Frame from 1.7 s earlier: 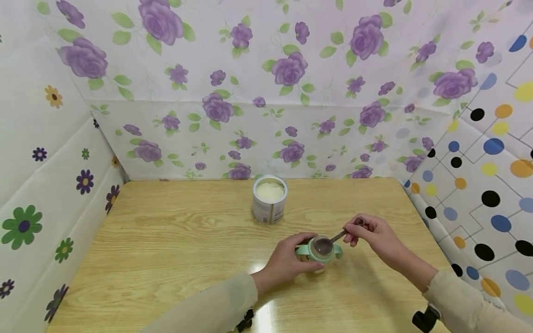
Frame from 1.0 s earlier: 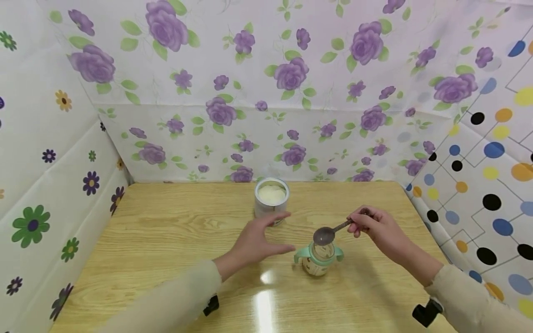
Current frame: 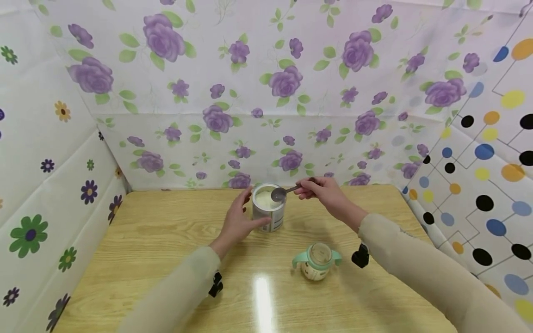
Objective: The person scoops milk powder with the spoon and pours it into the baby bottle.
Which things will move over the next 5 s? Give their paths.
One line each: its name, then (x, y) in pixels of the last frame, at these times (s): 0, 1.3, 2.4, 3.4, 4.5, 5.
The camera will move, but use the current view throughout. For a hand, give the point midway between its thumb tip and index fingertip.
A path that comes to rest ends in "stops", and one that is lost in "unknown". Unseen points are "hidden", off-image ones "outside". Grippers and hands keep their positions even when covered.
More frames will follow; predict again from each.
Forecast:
brown measuring spoon: (289, 191) (272, 195) (280, 198) stops
right hand: (296, 183) (272, 189) (286, 189) stops

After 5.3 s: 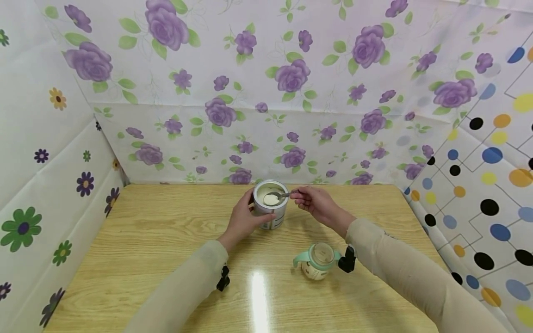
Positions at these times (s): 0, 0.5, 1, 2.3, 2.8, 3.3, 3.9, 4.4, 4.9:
brown measuring spoon: (284, 195) (283, 195) (294, 190) (339, 221) (342, 230) (341, 241) stops
left hand: (265, 199) (265, 200) (265, 199) (265, 199) (265, 200) (265, 199) (260, 196) (285, 223) (313, 245)
right hand: (292, 188) (292, 188) (304, 184) (349, 214) (353, 223) (351, 231) (350, 234) unknown

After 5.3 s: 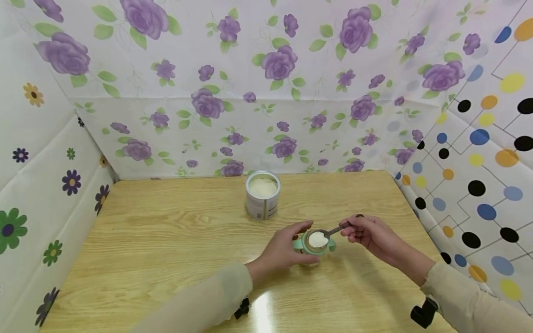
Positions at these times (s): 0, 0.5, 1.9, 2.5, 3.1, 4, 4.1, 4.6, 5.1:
brown measuring spoon: (331, 232) (331, 232) (331, 237) (331, 238) (330, 237) (327, 233) (328, 234) (329, 230) (333, 216)
right hand: (340, 221) (338, 219) (335, 229) (333, 232) (333, 231) (331, 222) (332, 221) (339, 214) (346, 198)

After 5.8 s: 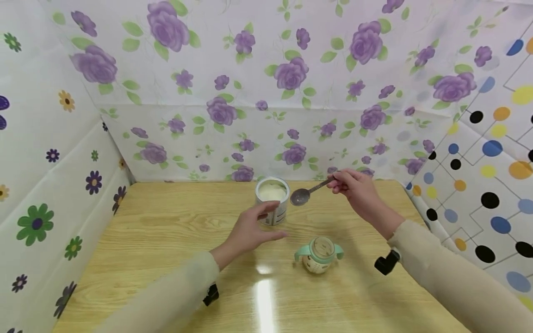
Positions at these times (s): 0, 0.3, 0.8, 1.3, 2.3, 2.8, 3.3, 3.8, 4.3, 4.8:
brown measuring spoon: (313, 190) (299, 183) (287, 185) (279, 187) (272, 186) (277, 182) (279, 185) (280, 186) (282, 183) (281, 181)
left hand: (280, 217) (266, 204) (259, 197) (264, 196) stops
right hand: (326, 174) (310, 170) (294, 173) (284, 177) (271, 179) (276, 177) (275, 183) (276, 181) (276, 177) (277, 175)

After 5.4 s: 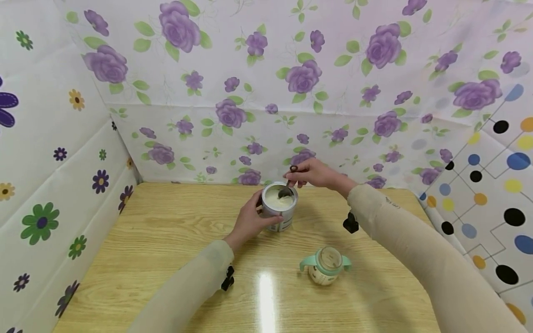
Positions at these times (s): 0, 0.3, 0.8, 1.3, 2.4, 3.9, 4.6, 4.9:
brown measuring spoon: (288, 186) (289, 186) (292, 190) (290, 193) stops
right hand: (284, 179) (285, 180) (288, 184) (288, 185) (290, 188) (300, 188) stops

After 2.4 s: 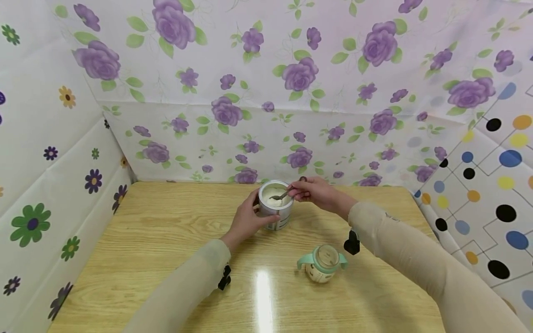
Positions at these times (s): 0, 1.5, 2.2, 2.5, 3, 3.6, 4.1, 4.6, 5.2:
brown measuring spoon: (286, 193) (291, 193) (289, 195) (289, 195) (289, 194) (296, 189) (299, 189) (295, 189) (294, 190)
left hand: (270, 200) (270, 200) (269, 200) (270, 200) (269, 200) (270, 201) (270, 201) (268, 200) (270, 219)
right hand: (287, 186) (297, 186) (295, 188) (295, 188) (296, 187) (304, 183) (308, 183) (304, 183) (301, 183)

